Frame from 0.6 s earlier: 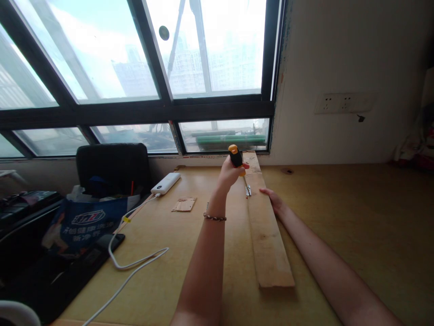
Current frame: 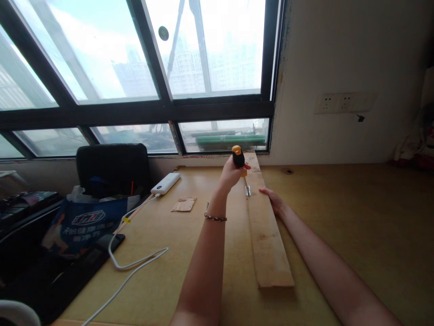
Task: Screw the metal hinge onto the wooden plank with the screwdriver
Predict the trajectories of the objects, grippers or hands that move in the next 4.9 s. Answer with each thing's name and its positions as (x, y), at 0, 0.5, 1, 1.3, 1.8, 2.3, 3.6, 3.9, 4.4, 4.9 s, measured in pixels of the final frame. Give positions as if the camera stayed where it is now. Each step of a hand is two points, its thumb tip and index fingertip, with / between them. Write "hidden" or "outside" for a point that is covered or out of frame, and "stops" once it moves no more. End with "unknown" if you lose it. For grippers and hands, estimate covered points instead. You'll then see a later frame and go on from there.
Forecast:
yellow and black screwdriver: (241, 166) (241, 166) (242, 166) (239, 165) (238, 165) (238, 166) (235, 166) (232, 166) (227, 165) (221, 165)
left hand: (247, 171)/(243, 163) (248, 171)/(244, 162) (251, 170)/(242, 162) (246, 165)/(240, 158) (245, 169)/(237, 162) (243, 169)/(241, 162) (238, 167)/(238, 159) (234, 166)/(233, 158) (228, 164)/(227, 157) (222, 163)/(220, 157)

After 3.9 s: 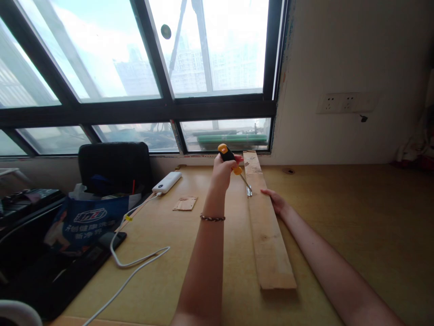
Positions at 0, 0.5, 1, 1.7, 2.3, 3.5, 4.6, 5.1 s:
yellow and black screwdriver: (234, 165) (229, 164) (223, 164) (225, 165) (224, 165) (220, 184) (246, 233) (247, 232)
left hand: (236, 165)/(235, 157) (230, 163)/(229, 156) (224, 162)/(222, 156) (226, 164)/(223, 158) (225, 164)/(222, 158) (231, 188)/(223, 177) (243, 236)/(255, 234) (241, 219)/(246, 217)
right hand: (261, 192)/(253, 193) (261, 192)/(253, 193) (261, 192)/(254, 193) (261, 192)/(254, 193) (267, 178)/(266, 180) (271, 193)/(269, 193) (279, 202)/(281, 204) (259, 199)/(251, 193)

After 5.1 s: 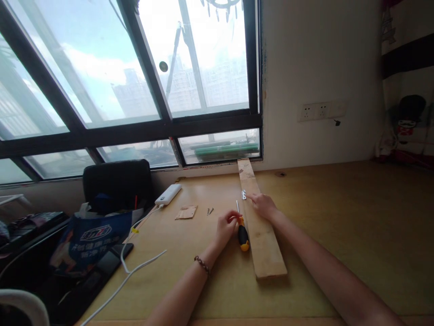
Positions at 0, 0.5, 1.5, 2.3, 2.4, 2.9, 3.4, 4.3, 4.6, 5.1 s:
left hand: (237, 220)/(241, 218) (244, 192)/(244, 190) stops

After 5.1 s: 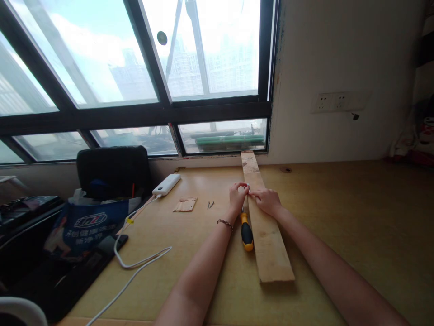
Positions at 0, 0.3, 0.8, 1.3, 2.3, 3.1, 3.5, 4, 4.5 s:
small metal hinge: (247, 190) (247, 190) (247, 190) (247, 190) (248, 189) (247, 189) (247, 189) (247, 189) (199, 192)
left hand: (248, 187)/(248, 186) (248, 187)/(248, 186) (248, 184)/(251, 183) (240, 183)/(239, 186) (246, 188)/(247, 191) (246, 189)/(243, 193) (249, 188)/(246, 194) (248, 191)/(246, 195) (199, 192)/(200, 198)

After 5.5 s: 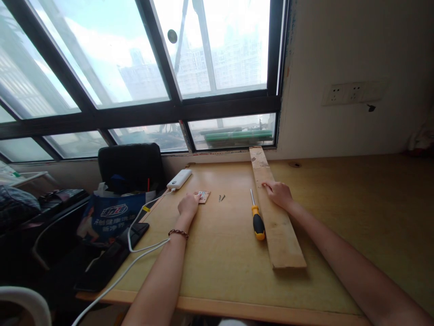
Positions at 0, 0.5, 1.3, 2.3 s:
left hand: (200, 194)/(193, 198) (206, 190)/(204, 191) (256, 211)/(258, 211) (234, 202)/(235, 207)
right hand: (266, 185)/(263, 185) (267, 183)/(266, 179) (250, 205)/(250, 205) (249, 208)/(253, 204)

